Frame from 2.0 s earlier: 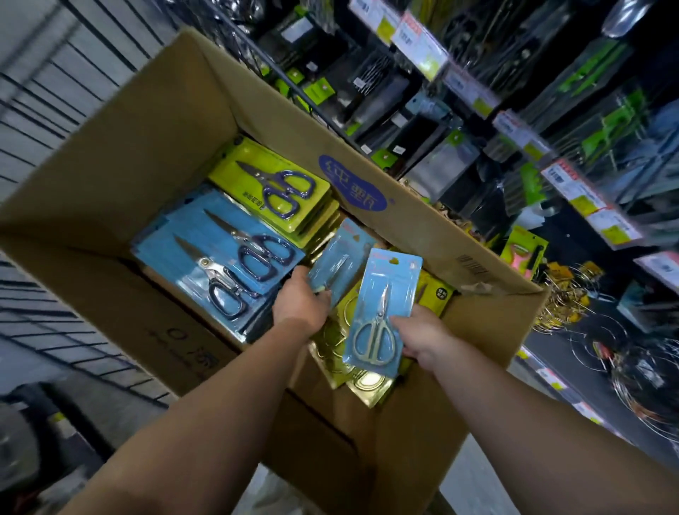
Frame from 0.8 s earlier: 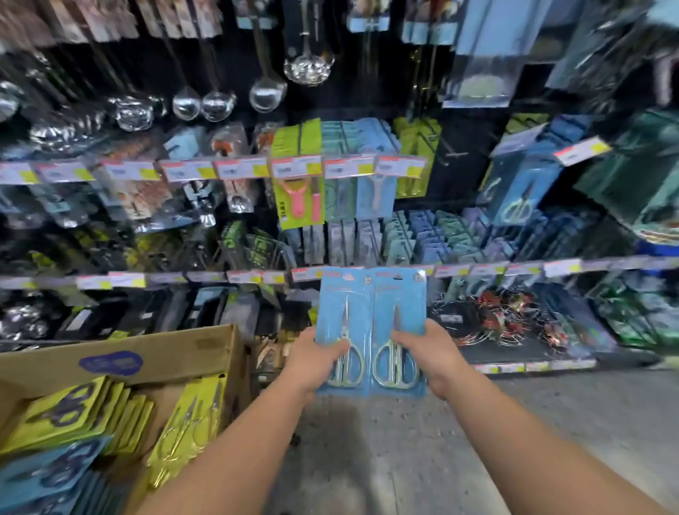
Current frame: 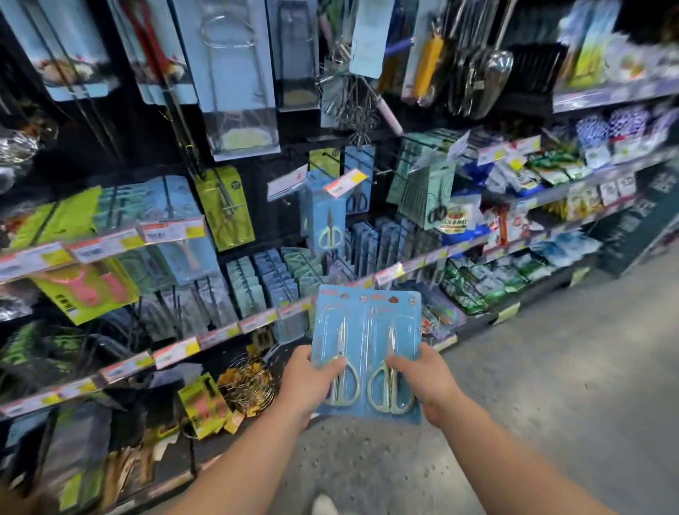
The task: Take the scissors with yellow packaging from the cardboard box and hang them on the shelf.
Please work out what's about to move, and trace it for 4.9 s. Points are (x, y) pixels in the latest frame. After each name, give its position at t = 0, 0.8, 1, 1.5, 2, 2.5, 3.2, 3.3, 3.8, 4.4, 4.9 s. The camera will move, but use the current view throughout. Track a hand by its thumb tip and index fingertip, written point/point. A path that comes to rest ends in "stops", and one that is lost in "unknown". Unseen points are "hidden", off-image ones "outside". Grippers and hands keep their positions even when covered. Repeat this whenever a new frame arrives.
scissors in light blue pack: (393, 356) (351, 274) (349, 263) (343, 245) (346, 230) (342, 226) hidden hidden hidden hidden hidden
scissors in light blue pack: (341, 350) (314, 284) (312, 276) (304, 265) (309, 258) (310, 261) (335, 249) (338, 243) (341, 239) (331, 231) (331, 231)
left hand: (343, 358)/(329, 352) (314, 279)/(306, 282) (313, 266)/(307, 273) (309, 254)/(304, 263) (318, 248)/(315, 253) (318, 248)/(315, 254) (340, 249)/(335, 248) (343, 244)/(338, 243) (345, 234)/(341, 235) (340, 261)/(320, 260) (299, 306)/(275, 310)
right hand: (385, 357)/(388, 347) (346, 274)/(349, 270) (343, 263)/(347, 261) (338, 242)/(339, 243) (342, 227)/(342, 228) (339, 221)/(342, 224) (349, 248)/(343, 246) (352, 242)/(348, 240) (354, 230)/(351, 233) (353, 257)/(355, 255) (304, 303)/(297, 300)

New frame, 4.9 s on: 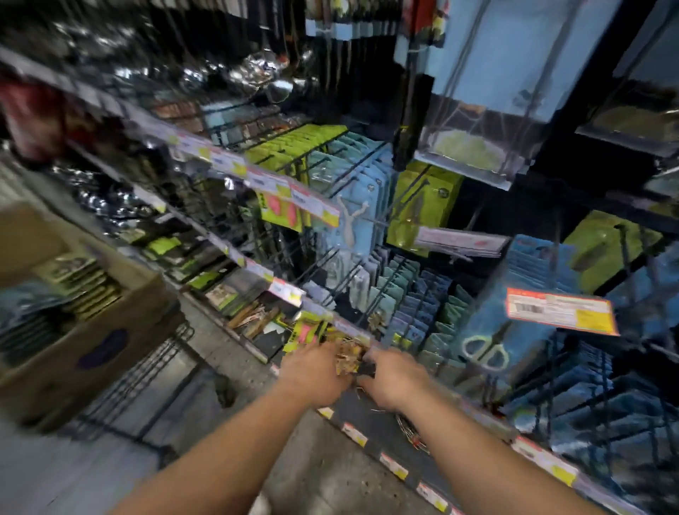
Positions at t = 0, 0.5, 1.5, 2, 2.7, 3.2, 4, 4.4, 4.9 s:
gold scissors in yellow pack: hidden hidden (105, 325) (105, 325) (105, 325) (105, 325) (135, 338) (112, 320) (90, 270)
gold scissors in yellow pack: hidden hidden hidden hidden hidden hidden (111, 324) (70, 310) (34, 275)
left hand: (352, 372)/(337, 347) (135, 373)/(122, 360) (0, 339)/outside (60, 329)/(56, 323) (106, 337)/(103, 334) (73, 323)/(79, 329) (100, 334)/(90, 322) (68, 325)/(49, 322) (21, 271)/(17, 288)
right hand: (359, 374)/(363, 361) (133, 373)/(148, 353) (29, 327)/(41, 318) (82, 307)/(94, 302) (103, 323)/(116, 317) (97, 316)/(123, 319) (128, 325)/(134, 327) (105, 307)/(105, 313) (54, 254)/(84, 263)

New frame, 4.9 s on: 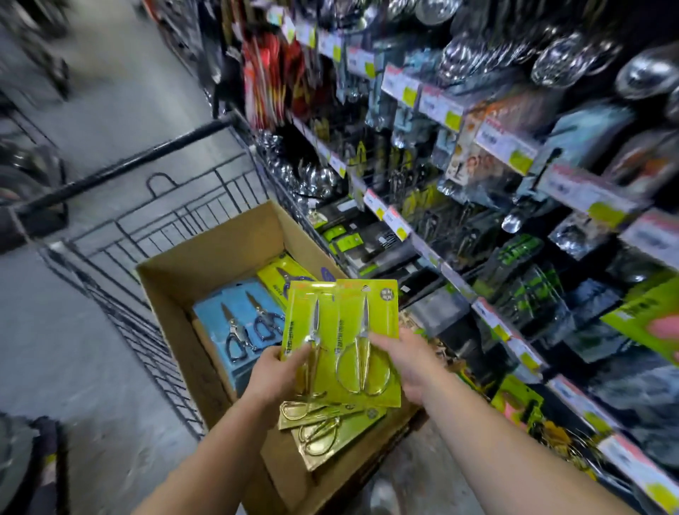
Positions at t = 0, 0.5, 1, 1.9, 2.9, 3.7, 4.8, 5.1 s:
gold scissors in yellow pack: (366, 342) (390, 396) outside hidden hidden outside hidden hidden
gold scissors in yellow pack: (313, 340) (305, 391) outside hidden outside outside hidden hidden
left hand: (308, 340)/(290, 345) (310, 369)/(288, 355) outside unknown
right hand: (354, 335)/(365, 335) (387, 390)/(392, 383) outside unknown

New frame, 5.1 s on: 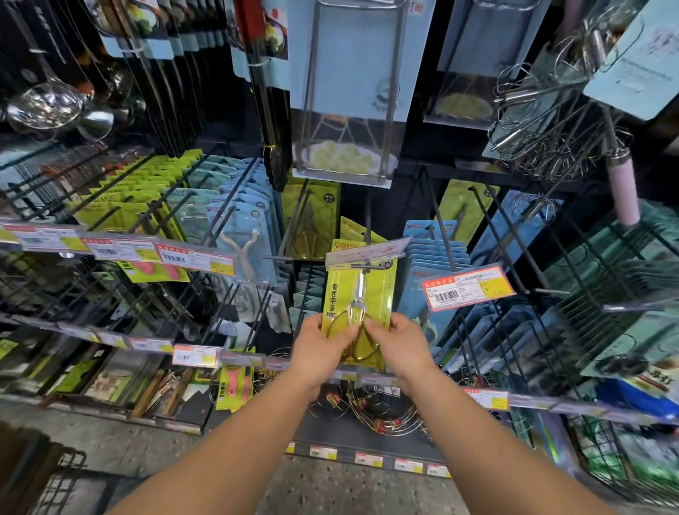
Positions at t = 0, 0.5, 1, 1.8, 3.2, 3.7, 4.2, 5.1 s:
gold scissors in yellow pack: (359, 306) (360, 278) stops
left hand: (356, 320)/(325, 308) (350, 349)/(322, 327) (251, 416)/(228, 399) outside outside outside outside outside
right hand: (361, 316)/(372, 316) (370, 341)/(380, 333) (257, 407)/(253, 390) outside outside outside outside outside

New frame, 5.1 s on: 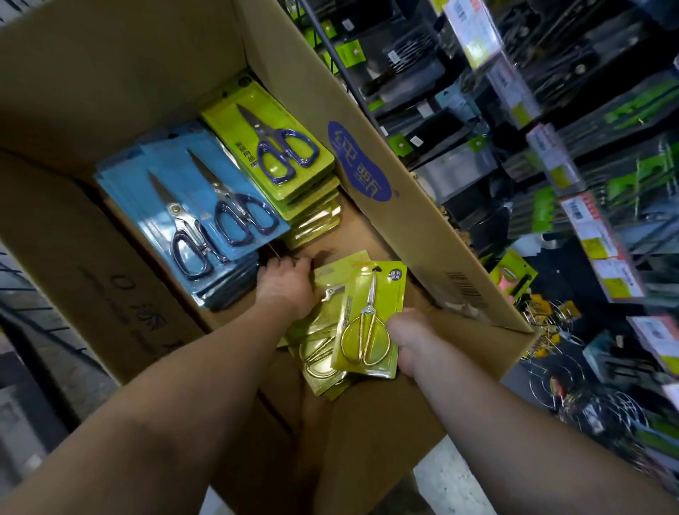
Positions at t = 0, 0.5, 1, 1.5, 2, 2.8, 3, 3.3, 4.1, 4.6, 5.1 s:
gold scissors in yellow pack: (368, 317) (358, 318) (375, 314) (433, 334) outside outside outside outside outside outside outside
gold scissors in yellow pack: (329, 293) (318, 283) (307, 308) (324, 357) outside outside outside outside outside outside outside
left hand: (325, 285)/(305, 255) (324, 292)/(294, 274) (328, 319)/(302, 316) (355, 376)/(310, 366) outside/(396, 506) outside outside outside outside outside outside
right hand: (386, 327)/(374, 319) (384, 324)/(375, 320) (363, 298)/(370, 294) (434, 335)/(462, 277) outside outside outside outside outside outside outside

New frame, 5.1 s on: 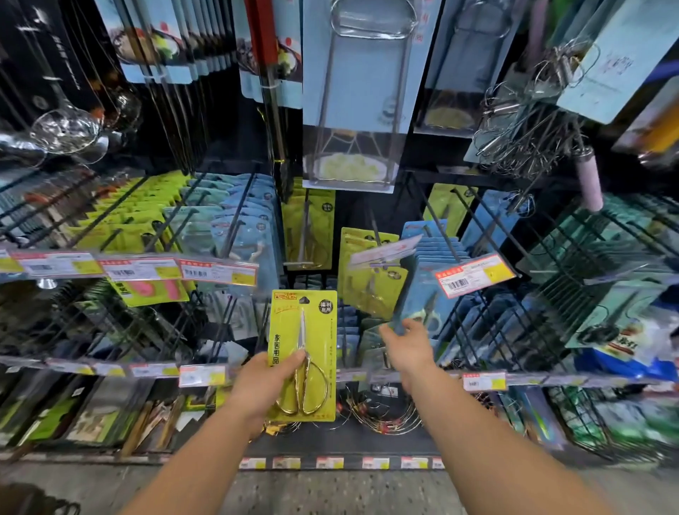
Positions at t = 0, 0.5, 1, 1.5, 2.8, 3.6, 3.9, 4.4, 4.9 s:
gold scissors in yellow pack: (302, 355) (362, 336) (373, 321) (371, 301) hidden hidden hidden hidden hidden
left hand: (309, 342)/(285, 345) (361, 340)/(353, 331) (374, 324)/(363, 322) (364, 335)/(341, 321) outside outside outside outside outside
right hand: (378, 322)/(397, 320) (367, 355)/(364, 353) (380, 332)/(381, 338) (385, 332)/(396, 328) outside outside outside outside outside

